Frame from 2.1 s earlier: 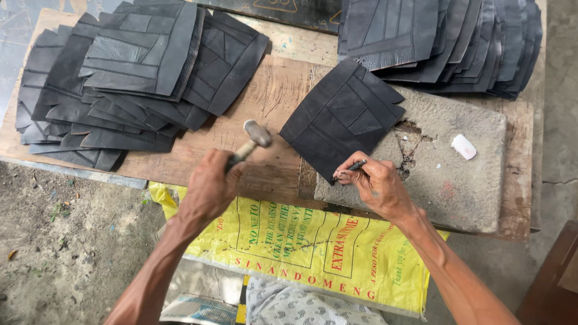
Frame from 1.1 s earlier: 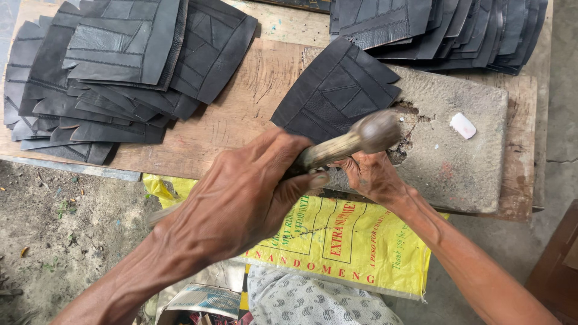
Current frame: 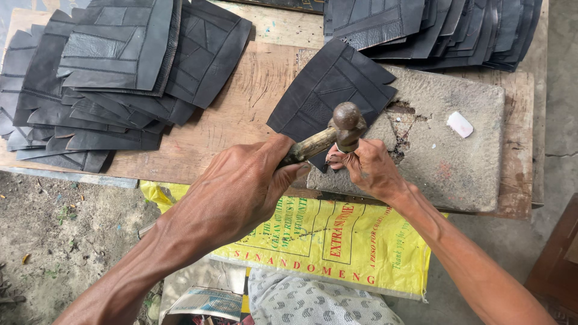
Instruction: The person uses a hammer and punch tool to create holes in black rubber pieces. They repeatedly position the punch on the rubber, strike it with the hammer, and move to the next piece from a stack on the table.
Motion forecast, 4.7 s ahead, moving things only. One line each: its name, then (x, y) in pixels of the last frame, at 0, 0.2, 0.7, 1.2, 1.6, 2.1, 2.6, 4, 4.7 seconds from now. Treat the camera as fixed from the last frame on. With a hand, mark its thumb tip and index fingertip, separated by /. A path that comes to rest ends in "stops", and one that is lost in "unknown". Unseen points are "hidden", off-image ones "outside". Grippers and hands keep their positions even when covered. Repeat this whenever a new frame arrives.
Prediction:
ball-peen hammer with wooden handle: (284, 158) (312, 151) (293, 154) (289, 151) (321, 141) (291, 156) (283, 152) (273, 112) (296, 124)
left hand: (301, 169)/(282, 170) (326, 174)/(311, 164) (307, 165)/(284, 169) (303, 165)/(277, 168) (341, 162)/(324, 143) (302, 167)/(281, 172) (298, 161)/(277, 163) (289, 118)/(275, 122) (311, 141)/(296, 117)
right hand: (335, 153)/(331, 154) (335, 157)/(335, 155) (338, 148)/(336, 152) (338, 148)/(333, 150) (329, 164)/(332, 150) (337, 149)/(335, 150) stops

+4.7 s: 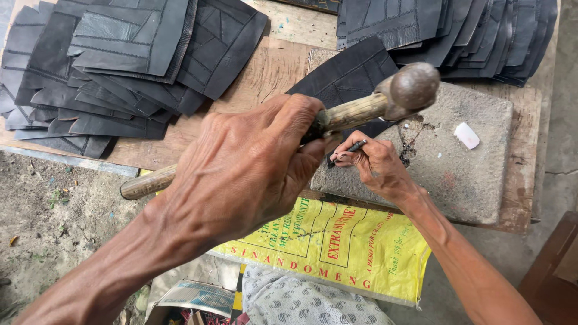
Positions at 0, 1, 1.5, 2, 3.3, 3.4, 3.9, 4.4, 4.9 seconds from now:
ball-peen hammer with wooden handle: (312, 126) (320, 143) (292, 156) (286, 155) (299, 147) (324, 141) (307, 153) (304, 149) (310, 164)
thin metal hole punch: (348, 153) (346, 155) (346, 156) (345, 156) (352, 152) (353, 153) (357, 159) (358, 155) (367, 167)
left hand: (326, 144)/(311, 119) (340, 162)/(320, 140) (310, 166)/(284, 170) (308, 162)/(284, 162) (316, 161)/(295, 158) (339, 162)/(322, 144) (318, 165)/(297, 163) (320, 162)/(299, 156) (315, 176)/(309, 168)
right hand: (343, 150)/(341, 153) (338, 165)/(339, 154) (346, 149)/(340, 152) (345, 149)/(340, 150) (346, 154)/(342, 151) stops

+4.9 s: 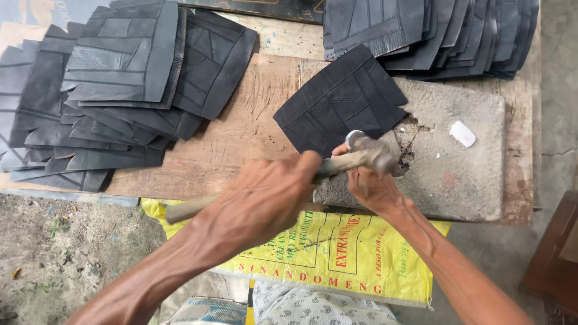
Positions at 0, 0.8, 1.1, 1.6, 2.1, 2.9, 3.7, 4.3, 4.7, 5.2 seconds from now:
ball-peen hammer with wooden handle: (303, 173) (219, 175) (219, 175) (219, 175) (219, 175) (237, 168) (289, 165) (286, 159) (348, 160) (298, 163)
thin metal hole punch: (360, 171) (377, 194) (428, 167) (373, 155) (351, 156) (346, 158) (350, 155) (350, 155) (353, 153) (356, 151)
black patchwork rubber piece: (341, 107) (343, 104) (309, 120) (318, 101) (327, 107) stops
left hand: (309, 185)/(303, 177) (315, 142)/(303, 119) (261, 105)/(272, 90) (276, 83)/(289, 64) (259, 136)/(251, 118) (265, 167)/(253, 163) (309, 172)/(293, 174) (314, 165)/(290, 167) (381, 168)/(362, 147) (323, 167)/(298, 172)
right hand: (342, 162)/(338, 162) (381, 200)/(373, 205) (428, 168)/(424, 162) (371, 157)/(363, 155) (348, 157)/(343, 161) (342, 159)/(337, 162) (349, 152)/(344, 154) (346, 155)/(343, 155) (346, 169)/(343, 164) (353, 148)/(345, 149)

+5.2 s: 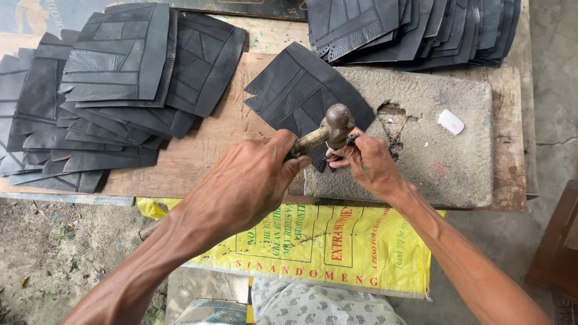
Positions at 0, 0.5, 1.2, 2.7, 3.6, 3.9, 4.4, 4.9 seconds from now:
ball-peen hammer with wooden handle: (280, 158) (281, 154) (266, 167) (346, 125) (268, 139) (271, 139) (236, 114) (260, 134)
thin metal hole punch: (343, 147) (337, 154) (347, 145) hidden (366, 142) (338, 156) stops
black patchwork rubber piece: (310, 102) (310, 102) (310, 102) (310, 102) (310, 106) (311, 104) (290, 102) (290, 102)
left hand: (304, 161)/(280, 167) (306, 160)/(284, 161) (292, 169)/(276, 172) (375, 152)/(354, 118) (294, 135)/(276, 127) (297, 132)/(279, 125) (265, 107)/(243, 116) (290, 137)/(264, 136)
right hand: (339, 144)/(332, 145) (332, 150)/(329, 153) (339, 145)/(336, 149) (341, 163)/(341, 162) (364, 140)/(358, 140) (335, 154)/(330, 158) stops

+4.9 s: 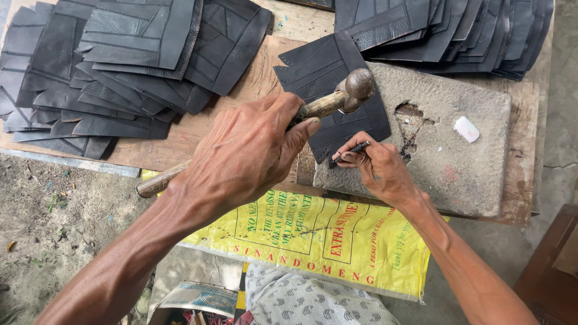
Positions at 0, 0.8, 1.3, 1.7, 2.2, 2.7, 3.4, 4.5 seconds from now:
ball-peen hammer with wooden handle: (284, 122) (336, 129) (303, 150) (302, 148) (315, 139) (348, 142) (307, 151) (301, 148)
thin metal hole punch: (350, 153) (351, 152) (352, 152) (355, 149) (355, 150) (354, 152) (354, 155) (365, 148)
left hand: (317, 128)/(289, 125) (364, 151)/(347, 122) (323, 161)/(297, 162) (323, 159)/(297, 157) (336, 154)/(309, 147) (376, 152)/(349, 144) (331, 163)/(302, 160) (316, 159)/(296, 155)
right hand: (348, 150)/(341, 154) (352, 161)/(349, 159) (350, 147)/(347, 152) (349, 149)/(344, 148) (347, 152)/(345, 148) (351, 155)/(345, 157) (352, 148)/(345, 152) (358, 149)/(356, 148)

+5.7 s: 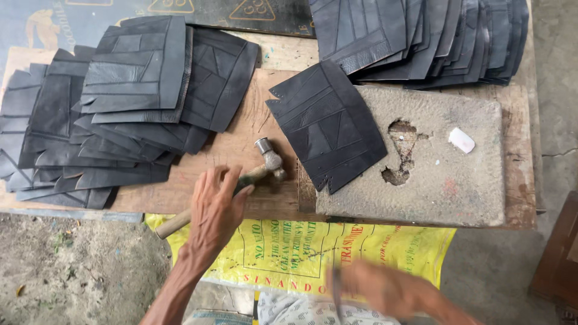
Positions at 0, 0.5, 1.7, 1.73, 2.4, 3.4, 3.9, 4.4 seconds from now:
ball-peen hammer with wooden handle: (233, 190) (219, 193) (219, 193) (219, 193) (219, 193) (219, 193) (219, 193) (225, 189)
thin metal hole punch: (337, 291) (376, 182) (372, 188) (372, 189) (396, 180) (384, 166) (358, 173) (354, 176)
black patchwork rubber piece: (327, 126) (318, 116) (330, 13) stops
black patchwork rubber piece: (135, 67) (135, 67) (124, 68) (123, 71) (326, 143) (338, 133) (343, 136) (342, 135)
left hand: (251, 188)/(241, 168) (307, 148)/(297, 125) (110, 58)/(94, 42) (109, 56)/(100, 42) (312, 189)/(309, 175) (314, 188)/(312, 161) (307, 189)/(298, 157) (240, 186)/(225, 176)
right hand: (340, 234)/(326, 233) (377, 176)/(365, 179) (376, 180)/(365, 185) (376, 180)/(365, 186) (413, 178)/(403, 178) (386, 164)/(381, 163) (355, 173)/(353, 176) (351, 175)/(347, 179)

